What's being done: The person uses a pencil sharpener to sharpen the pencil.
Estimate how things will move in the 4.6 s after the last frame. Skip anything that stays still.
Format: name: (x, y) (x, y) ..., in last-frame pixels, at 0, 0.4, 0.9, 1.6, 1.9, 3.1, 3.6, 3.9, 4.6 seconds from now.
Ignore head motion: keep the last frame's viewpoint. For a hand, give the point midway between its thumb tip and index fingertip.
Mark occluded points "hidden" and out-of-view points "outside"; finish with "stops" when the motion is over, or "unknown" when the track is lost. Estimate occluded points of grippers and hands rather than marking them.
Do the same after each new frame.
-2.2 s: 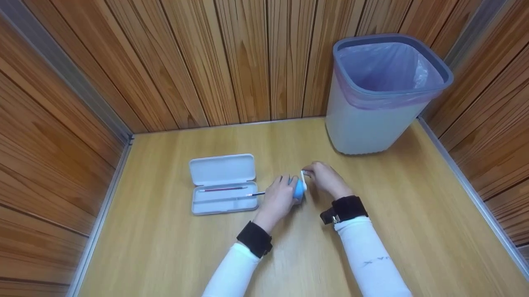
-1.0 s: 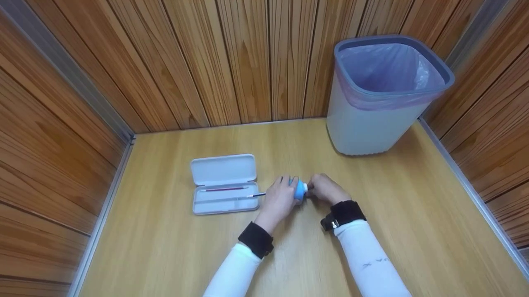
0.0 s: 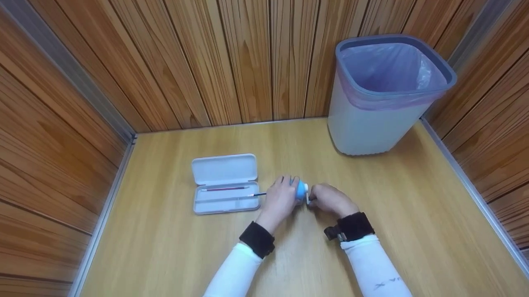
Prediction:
right hand: (313, 206) (316, 204) (316, 190) (312, 176) (310, 174) (309, 182) (314, 189) (314, 200) (313, 197)

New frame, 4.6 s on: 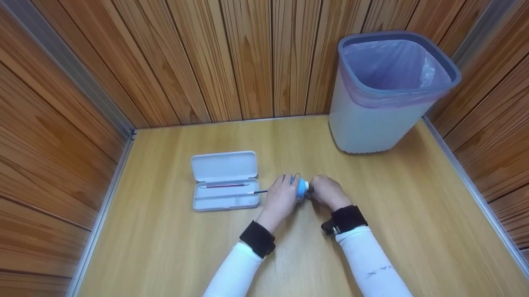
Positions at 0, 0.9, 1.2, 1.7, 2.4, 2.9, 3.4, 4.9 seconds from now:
blue hand-crank pencil sharpener: (300, 188) (293, 189) (289, 191) stops
left hand: (303, 186) (292, 187) (280, 188) (280, 189) (281, 188) (280, 187) (277, 188) (275, 192)
right hand: (313, 195) (301, 170) (284, 181) (281, 187) stops

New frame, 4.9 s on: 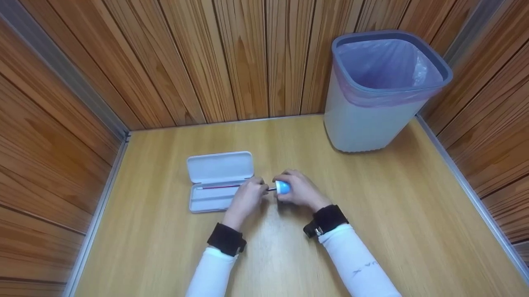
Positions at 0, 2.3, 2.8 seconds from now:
dark blue pencil: (267, 190) (229, 189) (225, 191)
left hand: (271, 192) (232, 190) (226, 192)

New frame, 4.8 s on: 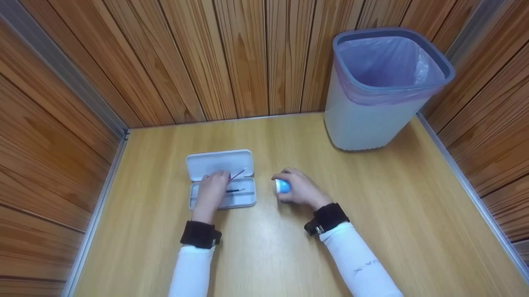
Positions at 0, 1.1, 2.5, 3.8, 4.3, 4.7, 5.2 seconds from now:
red pencil: (231, 179) (251, 192) (263, 189) (267, 188) (270, 187) stops
left hand: (231, 181) (254, 193) (262, 191) (266, 189) (270, 188) stops

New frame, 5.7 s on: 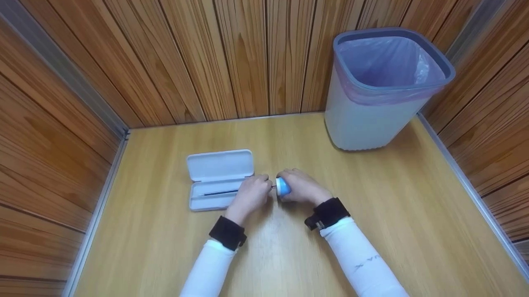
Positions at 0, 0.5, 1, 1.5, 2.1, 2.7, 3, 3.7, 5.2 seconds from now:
blue hand-crank pencil sharpener: (284, 187) (287, 188) (291, 188) (294, 186) stops
red pencil: (272, 186) (270, 187) (258, 187) stops
left hand: (272, 189) (272, 189) (287, 185) (298, 185) stops
right hand: (283, 190) (289, 185) (311, 188) (313, 196) (314, 199) (313, 195) (313, 192) (310, 176) (307, 170)

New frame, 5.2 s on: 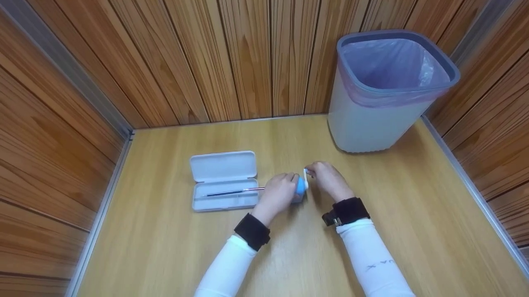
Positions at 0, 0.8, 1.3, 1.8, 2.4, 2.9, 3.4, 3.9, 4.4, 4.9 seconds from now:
right hand: (310, 172) (310, 181) (312, 187) (312, 195) (312, 203) (313, 203) (316, 204) (316, 201) (316, 199) (315, 195)

